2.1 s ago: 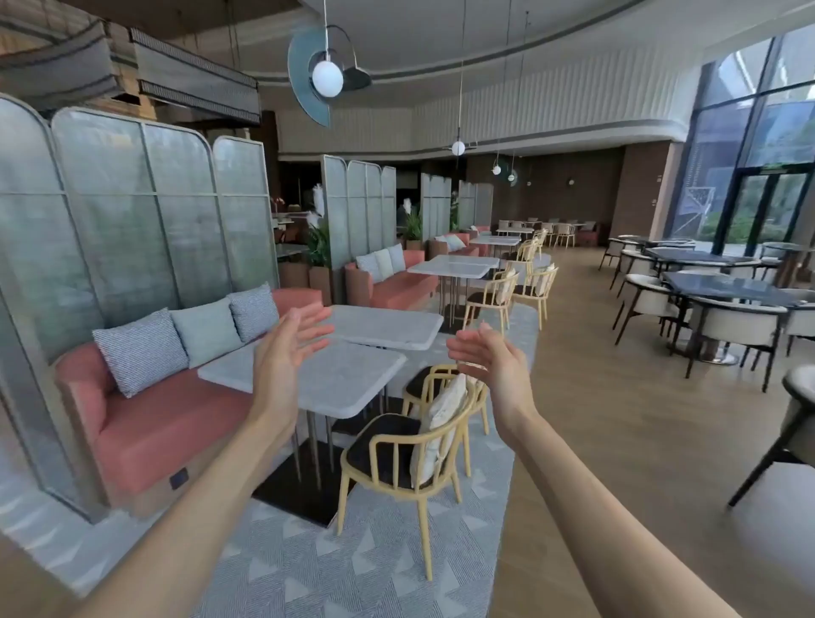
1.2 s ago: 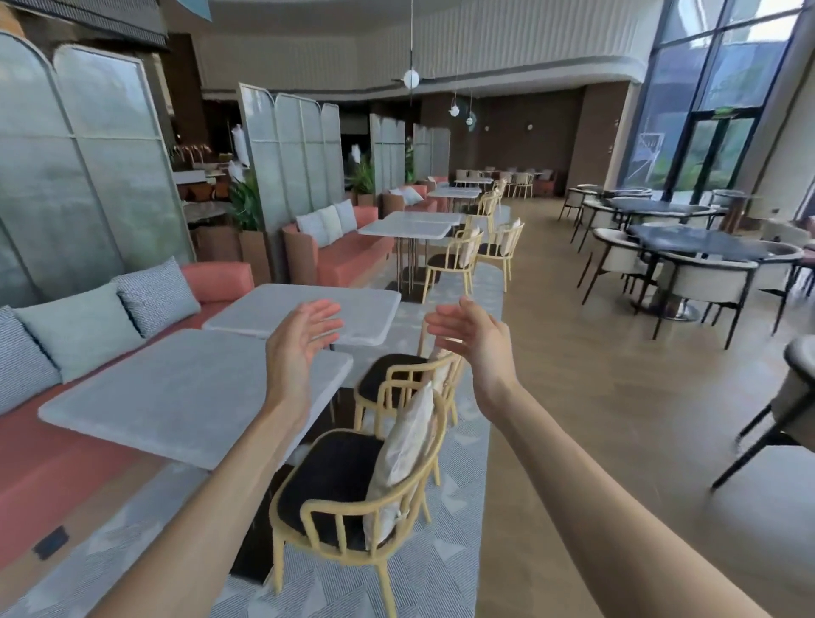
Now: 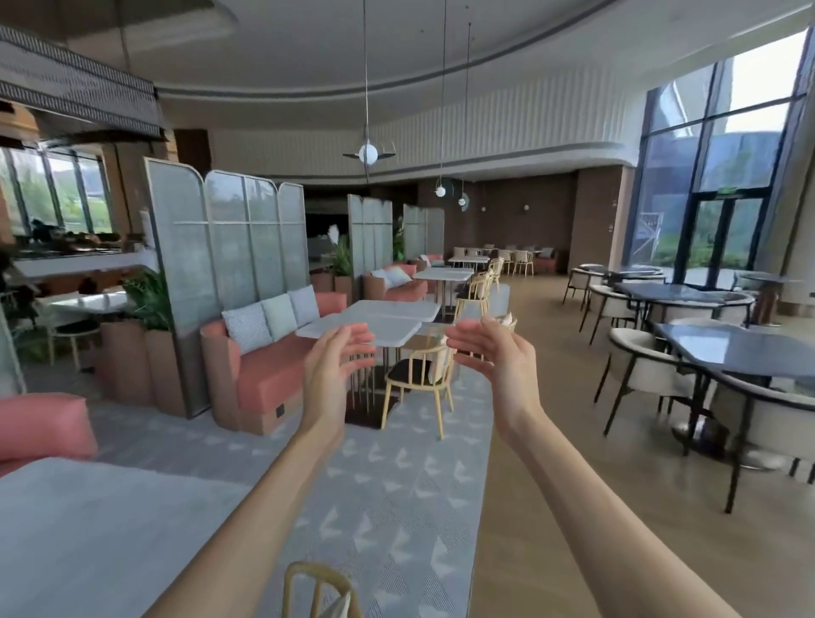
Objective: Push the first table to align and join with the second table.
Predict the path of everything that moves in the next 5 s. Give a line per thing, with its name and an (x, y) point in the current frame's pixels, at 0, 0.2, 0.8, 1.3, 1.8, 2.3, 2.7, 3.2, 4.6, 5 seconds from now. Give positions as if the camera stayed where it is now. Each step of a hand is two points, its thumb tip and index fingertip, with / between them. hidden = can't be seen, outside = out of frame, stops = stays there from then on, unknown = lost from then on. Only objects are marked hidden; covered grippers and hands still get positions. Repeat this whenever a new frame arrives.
gray marble-top table: (102, 535) (102, 535) (102, 535) (102, 535) (102, 535) (102, 535) (102, 535) outside (39, 590) (40, 599)
left hand: (350, 329)/(371, 329) (390, 312)/(405, 312) (379, 278)/(386, 277) (298, 292)/(303, 288) (266, 327)/(265, 321) (249, 397)/(243, 400) (234, 466)/(230, 488) (235, 494)/(227, 510) (234, 508)/(223, 527) (232, 515)/(220, 535)
right hand: (486, 318)/(458, 328) (492, 294)/(472, 304) (427, 262)/(417, 269) (325, 272)/(323, 278) (256, 302)/(259, 309) (210, 371)/(216, 375) (234, 461)/(215, 478) (214, 493)/(203, 502) (215, 502)/(204, 514) (214, 508)/(201, 521)

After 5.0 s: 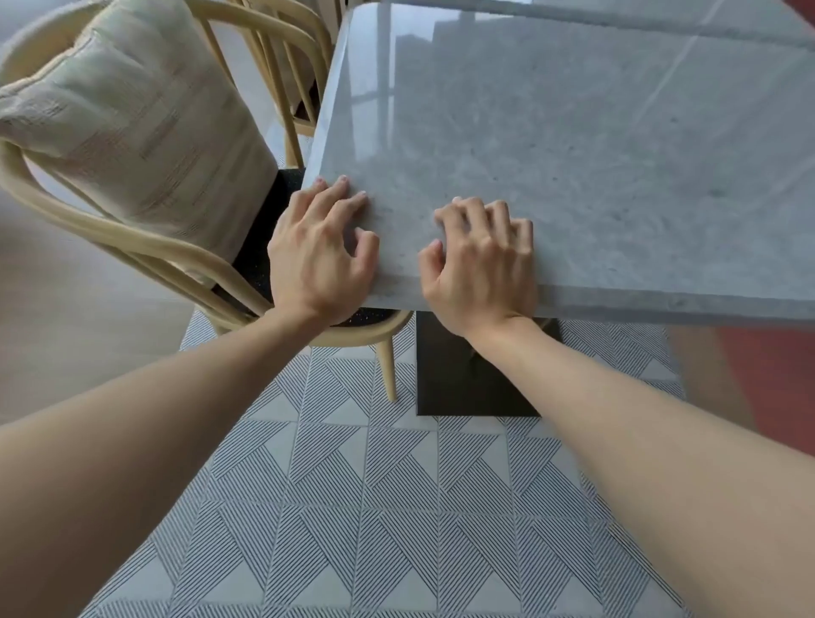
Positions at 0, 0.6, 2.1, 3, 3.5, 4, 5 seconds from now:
gray marble-top table: (586, 153) (581, 147) (616, 151) stops
left hand: (362, 224)/(360, 195) (346, 206)/(351, 179) unknown
right hand: (439, 242)/(447, 228) (423, 226)/(432, 212) unknown

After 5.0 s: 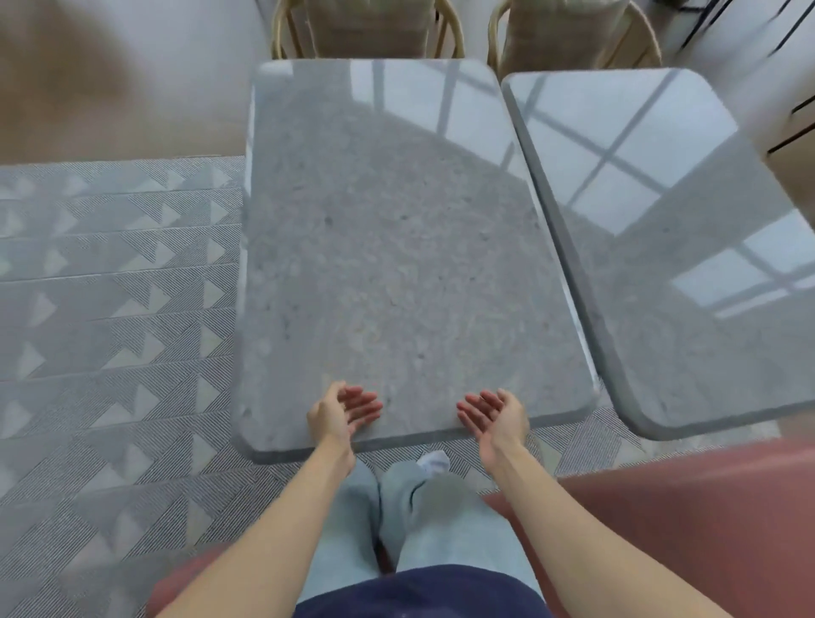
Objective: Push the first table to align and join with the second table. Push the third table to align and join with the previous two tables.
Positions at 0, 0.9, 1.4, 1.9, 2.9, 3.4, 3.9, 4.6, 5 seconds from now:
gray marble-top table: (397, 236) (390, 232) (388, 233) (391, 247) (396, 251) (394, 246) (407, 258) stops
left hand: (346, 390)/(362, 399) (354, 403)/(371, 407) (362, 406)/(377, 411) (379, 429)/(398, 434) (385, 449)/(398, 453) (376, 443)/(396, 447) (356, 289)/(367, 299) outside outside
right hand: (495, 397)/(480, 402) (523, 388)/(500, 396) (526, 393)/(507, 400) (543, 411)/(521, 418) (551, 427)/(526, 430) (550, 425)/(528, 429) (505, 362)/(495, 372) outside outside

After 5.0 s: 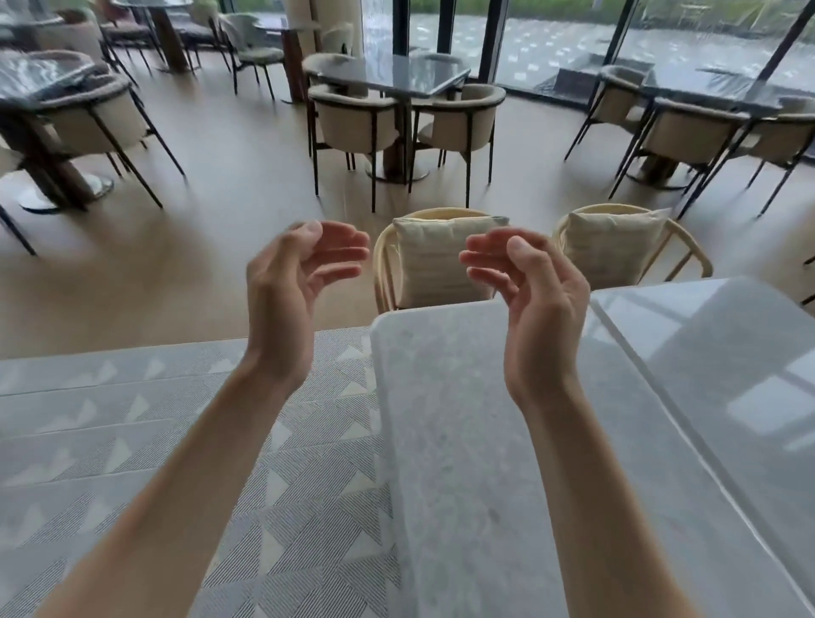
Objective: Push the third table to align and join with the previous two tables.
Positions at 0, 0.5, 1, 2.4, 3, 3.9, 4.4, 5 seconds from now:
left hand: (307, 231)/(349, 234) outside outside outside outside outside outside outside
right hand: (503, 244)/(478, 236) outside outside outside outside outside outside outside

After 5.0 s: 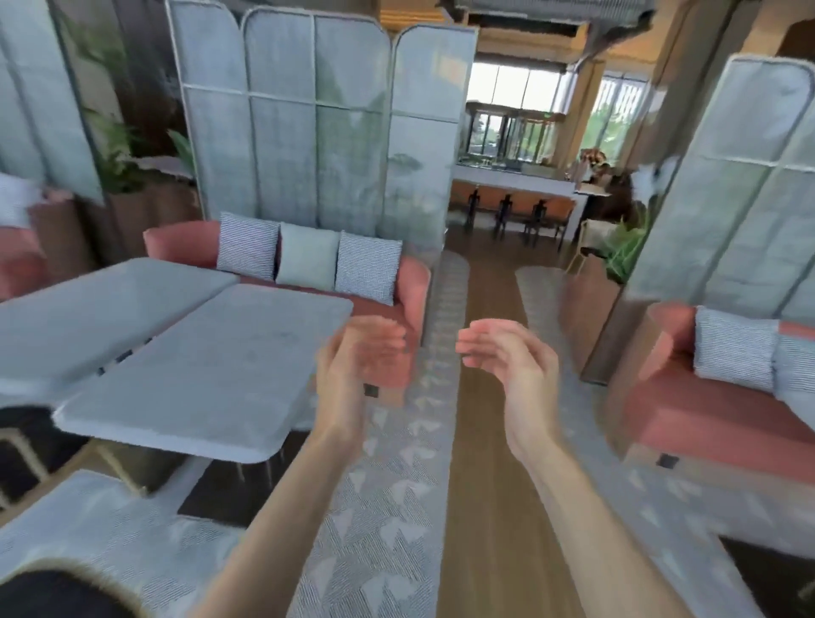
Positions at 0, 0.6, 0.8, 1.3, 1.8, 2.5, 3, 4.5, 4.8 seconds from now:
gray marble-top table: (219, 363) (219, 363) (219, 363) (219, 363) (253, 348) (251, 357) (240, 356) stops
left hand: (376, 328)/(398, 327) (319, 266)/(331, 263) (294, 274)/(305, 270) (266, 386)/(278, 385) (259, 421)/(245, 423) (270, 417)/(252, 423) (244, 421)/(231, 424) (303, 278)/(291, 278) (339, 235)/(328, 237)
right hand: (488, 327)/(467, 328) (371, 251)/(362, 255) (341, 256)/(335, 259) (299, 351)/(301, 352) (275, 405)/(271, 404) (273, 413)/(259, 407) (252, 412)/(236, 408) (327, 272)/(324, 275) (363, 229)/(359, 232)

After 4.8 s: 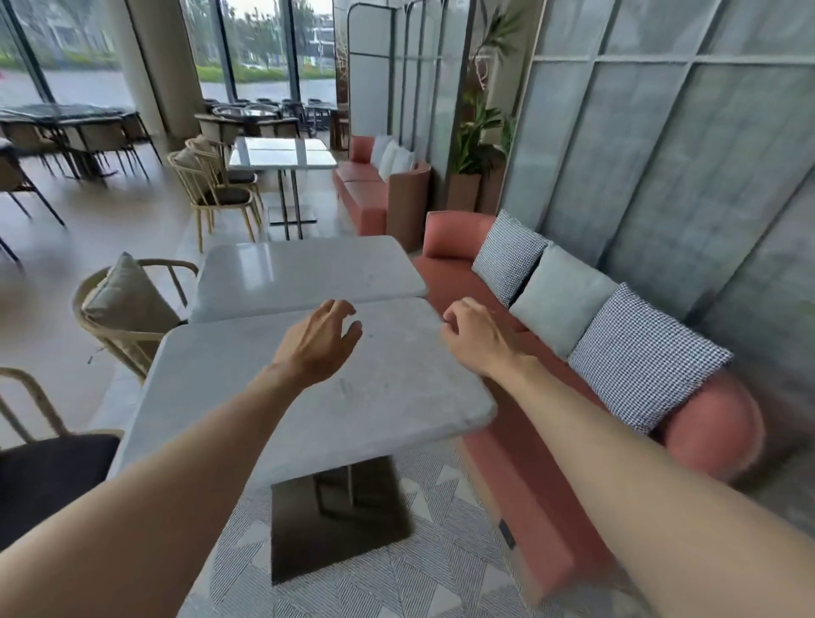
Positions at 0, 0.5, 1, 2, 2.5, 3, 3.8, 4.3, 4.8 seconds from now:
gray marble-top table: (312, 382) (312, 382) (312, 382) (312, 382) (328, 397) stops
left hand: (356, 320)/(349, 312) (466, 229)/(467, 230) (393, 239)/(402, 237) (400, 354)/(405, 348) (428, 358)/(428, 352) (460, 360)/(455, 368) (455, 366)/(453, 376) stops
right hand: (444, 326)/(445, 326) (522, 219)/(508, 224) (470, 213)/(462, 214) (420, 311)/(421, 314) (430, 321)/(440, 334) (430, 325)/(429, 342) stops

